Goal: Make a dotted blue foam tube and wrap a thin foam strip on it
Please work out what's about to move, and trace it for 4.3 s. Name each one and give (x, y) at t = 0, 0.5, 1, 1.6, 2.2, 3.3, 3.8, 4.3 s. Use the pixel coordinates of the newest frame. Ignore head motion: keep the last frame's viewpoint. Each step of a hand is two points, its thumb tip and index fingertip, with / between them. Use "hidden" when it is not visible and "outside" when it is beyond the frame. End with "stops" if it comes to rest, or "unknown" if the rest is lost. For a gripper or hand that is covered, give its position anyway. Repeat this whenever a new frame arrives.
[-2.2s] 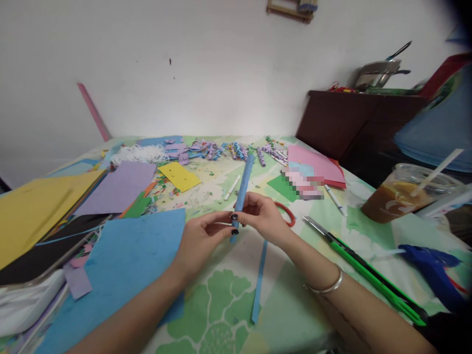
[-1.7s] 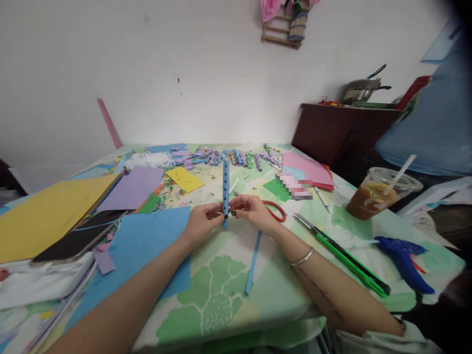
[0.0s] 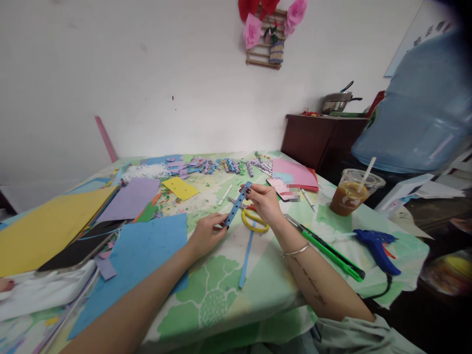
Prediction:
dotted blue foam tube: (237, 205) (238, 205) (237, 205) (237, 205) (226, 202) (225, 191) (203, 200) (202, 199)
left hand: (226, 227)/(235, 217) (226, 227)/(235, 218) (227, 227)/(234, 217) (227, 229)/(234, 218) (230, 223)/(229, 216) (226, 223)/(225, 212) (201, 207)/(195, 205) (202, 211)/(198, 214)
right hand: (246, 190)/(243, 186) (248, 187)/(245, 183) (247, 186)/(244, 182) (246, 186)/(242, 183) (227, 209)/(222, 204) (232, 205)/(229, 202) (251, 190)/(253, 195) (246, 199)/(244, 204)

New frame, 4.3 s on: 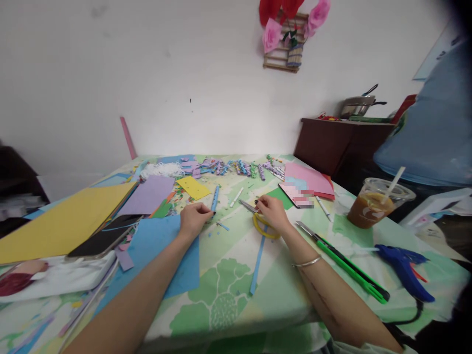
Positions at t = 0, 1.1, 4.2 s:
left hand: (214, 212)/(211, 214) (229, 230)/(236, 229) outside
right hand: (258, 202)/(256, 208) (239, 226)/(238, 232) (248, 212)/(248, 219)

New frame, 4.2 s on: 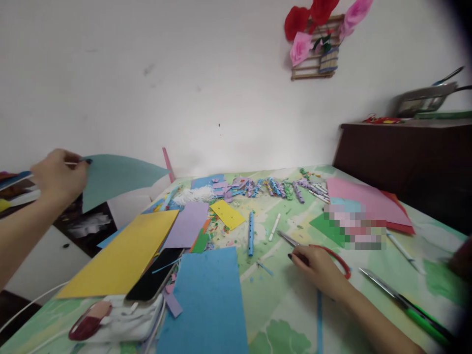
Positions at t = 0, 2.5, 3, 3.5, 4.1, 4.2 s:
light blue foam sheet: (118, 177) (223, 331) (223, 331) (252, 315) (287, 294) (285, 294)
long thin blue foam strip: (320, 319) (320, 319) (306, 278) (281, 219) stops
scissors with red and yellow handles: (316, 254) (297, 220) (303, 222) stops
green utility knife: (414, 314) hidden hidden outside (461, 340) (460, 338)
right hand: (295, 256)/(296, 265) (302, 242)/(301, 232) (316, 250)/(314, 240) (386, 289)/(385, 276) (399, 296)/(384, 282) (375, 308)/(355, 286)

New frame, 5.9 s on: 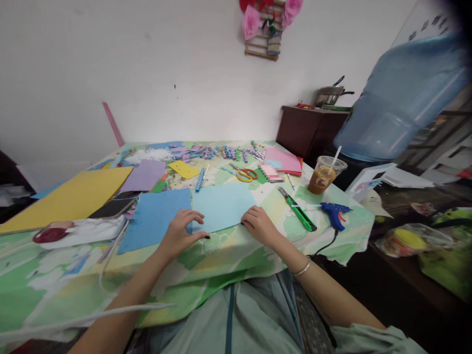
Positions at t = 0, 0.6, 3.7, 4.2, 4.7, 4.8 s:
light blue foam sheet: (223, 206) (221, 204) (221, 203) (224, 202) (226, 198) (226, 196)
left hand: (207, 231)/(202, 225) (204, 226)/(199, 231) (139, 244)/(147, 239) (214, 225)/(213, 230) (213, 215)/(212, 221) (214, 215)/(213, 220)
right hand: (244, 220)/(242, 224) (243, 219)/(239, 223) (225, 221)/(226, 224) (227, 223)/(228, 227) (244, 185)/(241, 184) (244, 182)/(243, 178)

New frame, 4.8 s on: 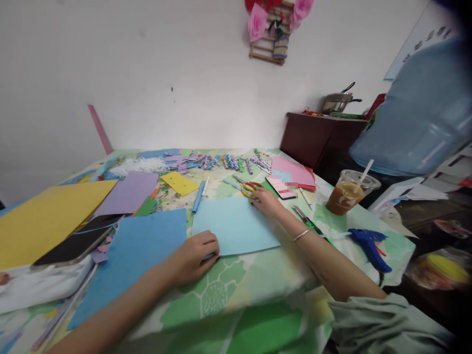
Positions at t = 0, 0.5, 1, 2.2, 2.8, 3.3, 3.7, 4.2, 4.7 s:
light blue foam sheet: (233, 225) (235, 214) (230, 214) (228, 224) (227, 223) (224, 223) (225, 223) (230, 219) (230, 220)
left hand: (217, 254)/(216, 261) (226, 238)/(225, 244) (222, 240)/(222, 245) (217, 248)/(214, 251) (208, 251)/(201, 253) (202, 251)/(196, 255) (198, 251)/(195, 247) (227, 245)/(226, 247) (230, 244)/(231, 246)
right hand: (251, 200)/(250, 195) (254, 190)/(256, 184) (232, 244)/(231, 239) (237, 245)/(238, 244) (240, 244)/(242, 244) (241, 243)/(242, 244) (242, 243)/(244, 245) (243, 242)/(241, 243) (249, 240)/(244, 245)

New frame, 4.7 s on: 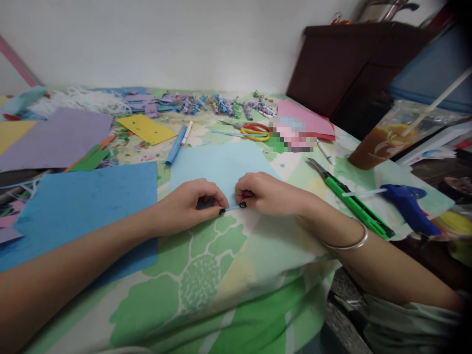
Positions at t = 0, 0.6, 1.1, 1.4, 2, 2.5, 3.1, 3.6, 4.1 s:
left hand: (223, 208)/(225, 210) (218, 207)/(240, 213) (218, 206)/(244, 211) (212, 209)/(248, 208) (212, 203)/(253, 204) (217, 202)/(255, 199) (213, 202)/(258, 194) (219, 203)/(265, 192) (216, 205)/(258, 190)
right hand: (251, 201)/(243, 208) (256, 200)/(253, 204) (259, 197)/(261, 202) (262, 195)/(268, 199) (272, 195)/(272, 199) (283, 188)/(279, 193) (283, 193)/(282, 196) (296, 185)/(294, 187) (282, 195)/(284, 192)

